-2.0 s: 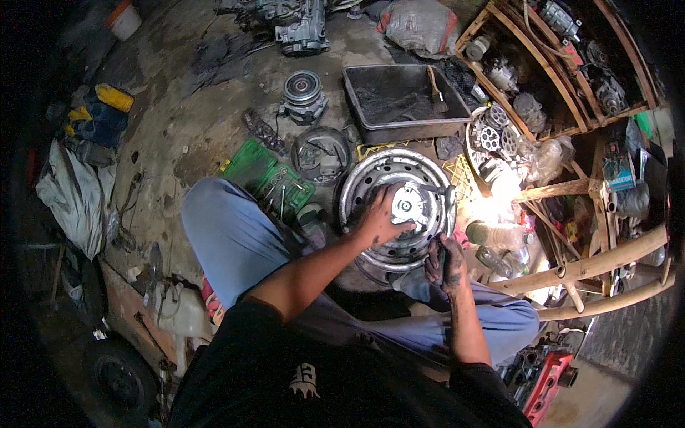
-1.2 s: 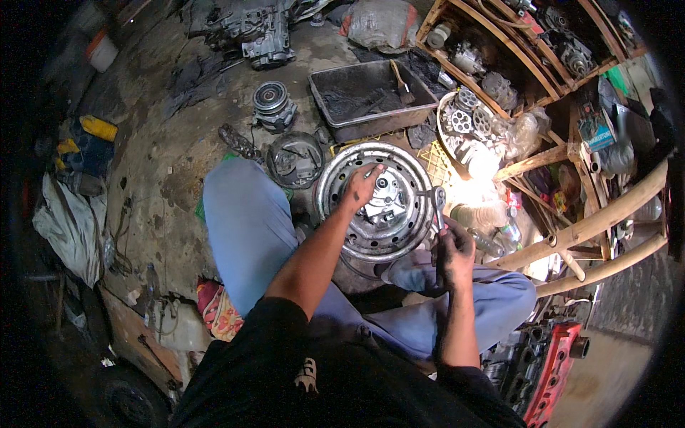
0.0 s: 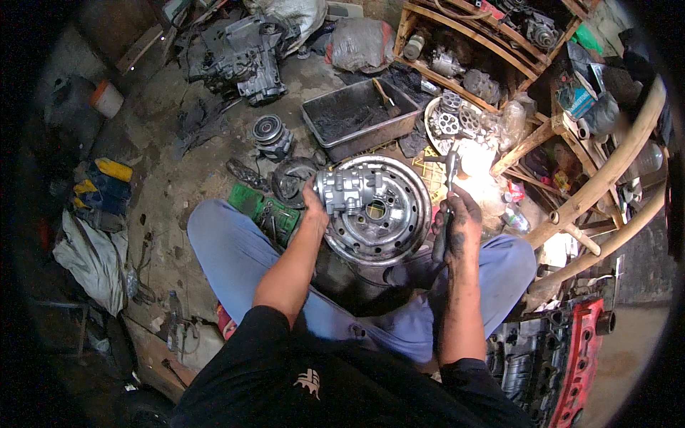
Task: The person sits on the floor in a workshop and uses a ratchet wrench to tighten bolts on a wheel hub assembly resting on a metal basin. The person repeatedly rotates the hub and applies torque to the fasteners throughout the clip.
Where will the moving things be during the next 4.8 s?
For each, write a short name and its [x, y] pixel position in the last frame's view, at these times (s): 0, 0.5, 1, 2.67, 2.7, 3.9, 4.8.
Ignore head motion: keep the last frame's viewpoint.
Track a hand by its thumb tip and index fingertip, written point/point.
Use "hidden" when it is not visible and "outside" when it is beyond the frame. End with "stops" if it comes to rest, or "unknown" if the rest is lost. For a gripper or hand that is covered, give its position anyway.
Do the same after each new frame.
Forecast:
ratchet wrench with dark grip: [446, 205] [417, 188] [425, 194] [409, 198] [409, 198] [407, 201] [433, 205]
silver metal hub assembly: [348, 190] [338, 188] [351, 188] [378, 211] [378, 212] [374, 204] [369, 196]
left hand: [313, 176]/[330, 173] [313, 175]/[339, 169] [315, 170]/[336, 161] [397, 216]/[384, 183] [398, 216]/[385, 183] [391, 204]/[371, 174] [379, 182]/[373, 171]
right hand: [451, 194]/[447, 187] [413, 178]/[410, 178] [426, 177]/[421, 180] [405, 185]/[403, 186] [405, 185]/[403, 186] [405, 185]/[404, 191] [434, 188]/[428, 195]

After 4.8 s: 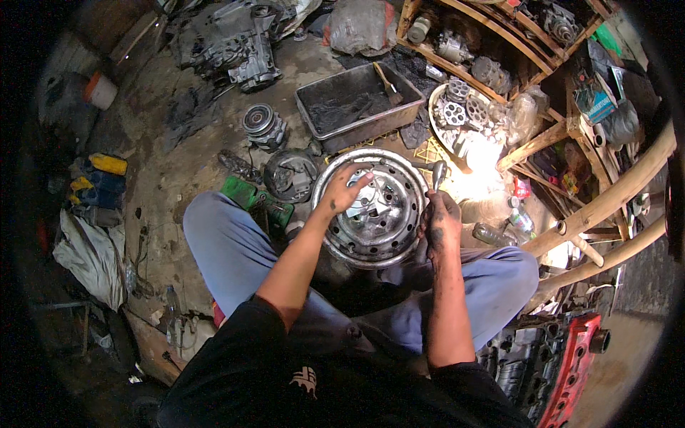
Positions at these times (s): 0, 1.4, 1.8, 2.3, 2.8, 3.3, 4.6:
ratchet wrench with dark grip: [431, 209] [416, 236] [394, 231] [403, 235] [391, 258] [373, 255] [380, 259]
silver metal hub assembly: [363, 195] [372, 210] [373, 202] [370, 202] [372, 202] [372, 204] [373, 208]
left hand: [373, 180]/[367, 167] [338, 194]/[360, 195] [341, 175]/[365, 180] [321, 172]/[359, 175] [337, 176]/[370, 180] [361, 178]/[372, 180] [383, 197]/[381, 187]
right hand: [433, 191]/[427, 198] [416, 215]/[415, 219] [390, 215]/[400, 216] [404, 217]/[401, 221] [394, 232]/[390, 248] [380, 229]/[377, 242] [381, 230]/[379, 242]

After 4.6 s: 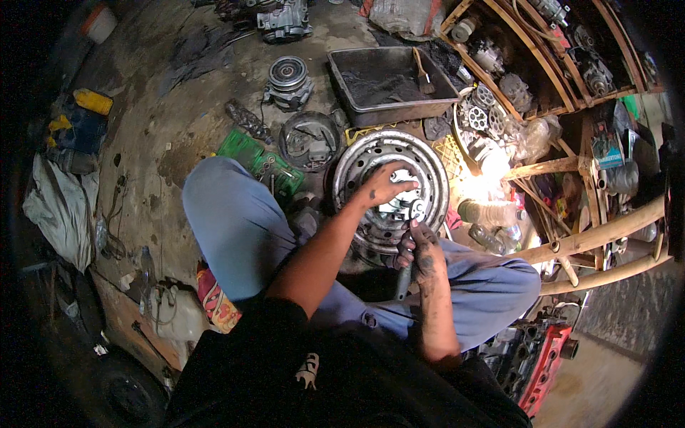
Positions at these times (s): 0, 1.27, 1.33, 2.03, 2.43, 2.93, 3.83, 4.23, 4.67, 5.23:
ratchet wrench with dark grip: [410, 248] [417, 243] [418, 241] [405, 243] [406, 243] [412, 246] [427, 247] [431, 247] [436, 252] [441, 248]
left hand: [416, 186]/[412, 175] [402, 171]/[406, 167] [399, 170]/[403, 166] [405, 170]/[406, 168] [407, 175]/[401, 168] [396, 190]/[396, 199] [438, 214]/[432, 228] [446, 213]/[442, 224] [450, 222]/[444, 226] [451, 219]/[444, 224]
right hand: [415, 220]/[411, 231] [414, 215]/[411, 221] [412, 215]/[409, 221] [401, 215]/[398, 218] [410, 214]/[399, 213] [411, 219]/[407, 226] [420, 287]/[416, 284] [420, 289]/[419, 287] [429, 297]/[430, 291] [437, 288]/[440, 287]

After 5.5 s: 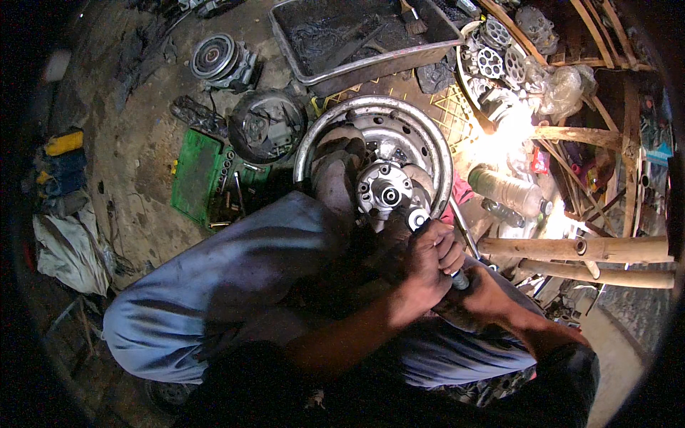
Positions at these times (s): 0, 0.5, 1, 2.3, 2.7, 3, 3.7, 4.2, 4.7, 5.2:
ratchet wrench with dark grip: [443, 257] [447, 245] [447, 250] [459, 237] [465, 224] [468, 204] [391, 262] [413, 275] [370, 257] [380, 261]
left hand: [445, 225]/[434, 241] [420, 226]/[421, 231] [443, 199]/[431, 205] [407, 174]/[401, 178] [409, 177]/[401, 179] [412, 180]/[401, 180] [416, 163]/[409, 159] [413, 164]/[417, 162] [412, 162]/[415, 161] [416, 197]/[405, 190]
right hand: [445, 298]/[443, 280] [447, 289]/[462, 263] [512, 254]/[493, 258] [535, 249]/[520, 261] [546, 220]/[531, 237] [550, 178]/[537, 197] [398, 287]/[384, 276] [427, 281]/[398, 281] [380, 254]/[353, 252] [388, 269]/[364, 261]

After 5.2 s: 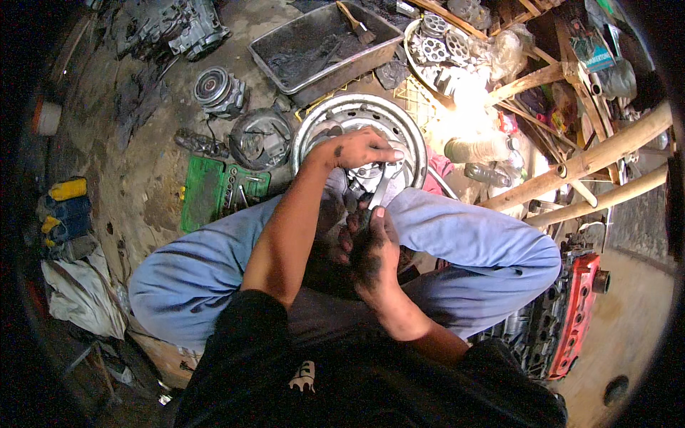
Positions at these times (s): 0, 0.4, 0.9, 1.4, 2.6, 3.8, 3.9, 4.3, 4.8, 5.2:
ratchet wrench with dark grip: [375, 203] [362, 199] [382, 214] [385, 213] [430, 181] [431, 189] [431, 185] [426, 201] [401, 216] [449, 168]
silver metal hub assembly: [370, 170] [366, 166] [369, 154] stops
left hand: [394, 157]/[386, 159] [393, 158]/[384, 159] [410, 158]/[399, 155] [378, 181]/[375, 183] [419, 149]/[414, 165] [424, 151]/[424, 165] [421, 149]/[420, 169] [426, 153]/[420, 169] [418, 163]/[408, 179] [419, 137]/[432, 150]
right hand: [383, 207]/[362, 209] [372, 205]/[350, 204] [379, 221]/[361, 232] [362, 251]/[349, 246] [450, 231]/[440, 213] [444, 226]/[440, 228] [451, 222]/[445, 224] [420, 232]/[421, 231] [386, 235]/[394, 244] [458, 189]/[460, 175]

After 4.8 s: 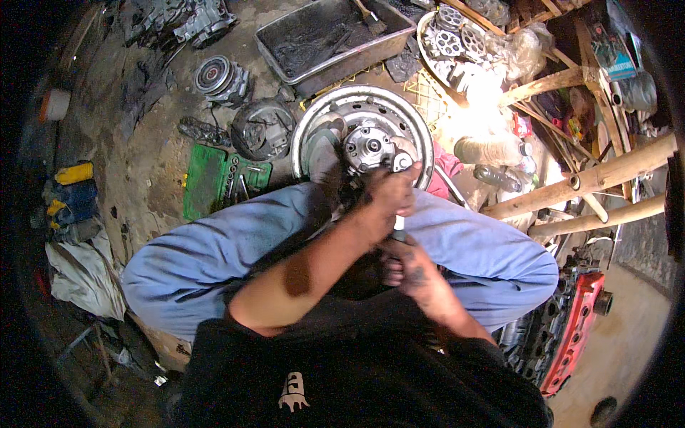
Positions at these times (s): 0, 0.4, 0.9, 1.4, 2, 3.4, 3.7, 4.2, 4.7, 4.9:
ratchet wrench with dark grip: [398, 219] [454, 170] [436, 191] [433, 196] [444, 177] [436, 209] [450, 162] [451, 169] [447, 188] [449, 151]
left hand: [420, 164]/[408, 180] [423, 135]/[436, 150] [351, 100]/[355, 114] [371, 125]/[373, 125] stops
right hand: [381, 238]/[389, 247] [463, 193]/[466, 178] [442, 213]/[445, 176] [437, 214]/[431, 177] [458, 190]/[437, 161] [407, 181]/[403, 158] [428, 157]/[400, 140] [435, 167]/[403, 146] [408, 186]/[402, 161] [420, 173]/[396, 144]

